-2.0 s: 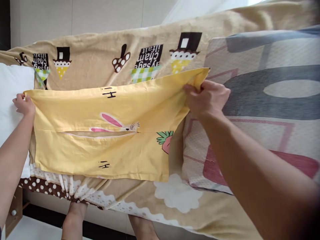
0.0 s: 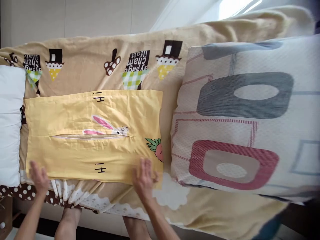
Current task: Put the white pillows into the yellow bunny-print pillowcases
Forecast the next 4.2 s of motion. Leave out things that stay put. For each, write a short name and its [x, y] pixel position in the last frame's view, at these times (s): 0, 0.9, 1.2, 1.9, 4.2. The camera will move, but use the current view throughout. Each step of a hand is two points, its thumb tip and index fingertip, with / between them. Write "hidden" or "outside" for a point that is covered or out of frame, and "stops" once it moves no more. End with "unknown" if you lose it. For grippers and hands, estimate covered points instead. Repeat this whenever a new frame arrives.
yellow bunny-print pillowcase: [94, 136] [98, 135] [100, 133] [95, 137] [88, 139]
geometric-patterned cushion: [247, 120] [247, 120] [247, 120] [247, 120] [243, 186]
left hand: [47, 168]/[35, 161] [75, 113]/[74, 103] [45, 109]/[37, 101] [86, 133]/[94, 124] [109, 187]/[110, 186]
right hand: [132, 169]/[140, 159] [83, 121]/[80, 112] [139, 104]/[143, 91] [96, 147]/[92, 137] outside

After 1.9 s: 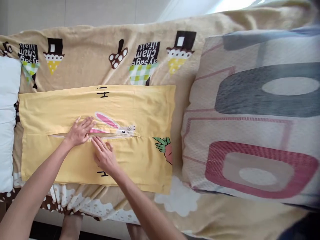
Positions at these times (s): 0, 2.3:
yellow bunny-print pillowcase: [98, 136] [90, 138]
geometric-patterned cushion: [258, 119] [256, 191]
left hand: [88, 132]/[96, 122] [113, 192]/[113, 191]
right hand: [98, 148]/[94, 137] outside

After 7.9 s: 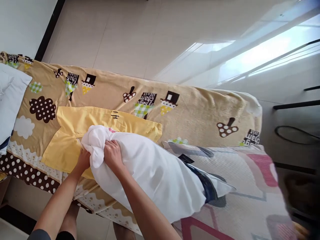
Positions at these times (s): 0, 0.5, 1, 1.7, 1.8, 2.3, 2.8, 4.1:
yellow bunny-print pillowcase: [93, 127] [92, 125] [79, 128] [85, 128] [86, 127] [83, 130] [89, 126] [93, 138]
white pillow with navy trim: [153, 177] [142, 169] [143, 163] [143, 167] [143, 167] [137, 166] [137, 170] hidden
left hand: [91, 154]/[91, 151] [80, 137]/[80, 137] [84, 165]/[83, 167] [80, 159]/[82, 158] [82, 159]/[82, 158] [78, 144]/[81, 140] [79, 136]/[81, 135] [93, 143]/[95, 147]
right hand: [106, 148]/[104, 153] [91, 148]/[90, 150] [91, 132]/[90, 134] [79, 140]/[78, 138] [78, 140]/[77, 136] [105, 149]/[108, 129] [101, 150]/[98, 138] unknown

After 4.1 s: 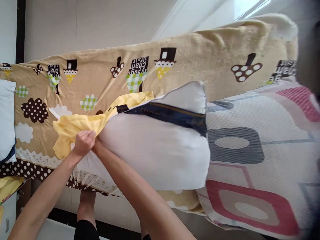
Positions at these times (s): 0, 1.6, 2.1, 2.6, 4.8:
yellow bunny-print pillowcase: [82, 127] [74, 124] [76, 129] hidden [82, 120]
left hand: [87, 132]/[89, 136] [88, 147]/[89, 148] [97, 159]/[103, 167] unknown

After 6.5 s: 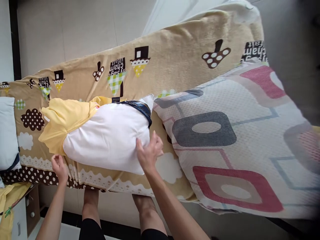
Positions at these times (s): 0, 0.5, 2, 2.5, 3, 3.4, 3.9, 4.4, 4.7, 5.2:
yellow bunny-print pillowcase: [67, 120] [62, 122] [58, 137] [62, 139] [91, 194] [71, 212] [69, 148] [84, 160] [81, 160] [87, 162]
white pillow with navy trim: [110, 135] [108, 132] [106, 149] [94, 156] [74, 169] [78, 173] [96, 186] [89, 216] [89, 215] [96, 217]
left hand: [64, 153]/[64, 152] [75, 147]/[75, 145] [67, 170]/[70, 173] [48, 141]/[56, 141] [104, 227]/[105, 223] [37, 194]/[35, 168] [70, 187]/[70, 171] [66, 219]/[62, 205] [87, 209]/[84, 209] unknown
right hand: [133, 139]/[145, 130] [85, 145]/[75, 142] [128, 156]/[134, 145] unknown

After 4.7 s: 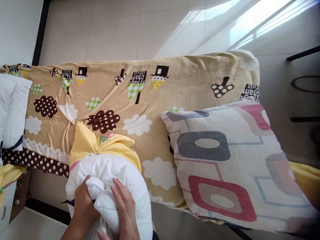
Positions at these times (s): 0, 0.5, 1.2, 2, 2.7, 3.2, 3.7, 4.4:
yellow bunny-print pillowcase: [102, 147] [102, 151] [105, 163] [102, 152] [103, 154] [100, 149] [103, 143] [102, 144]
white pillow with navy trim: [107, 195] [107, 200] [119, 208] [117, 207] [116, 206] [105, 198] [98, 176] [89, 174]
right hand: [102, 216]/[109, 188] [95, 224]/[90, 193] [116, 216]/[106, 203] unknown

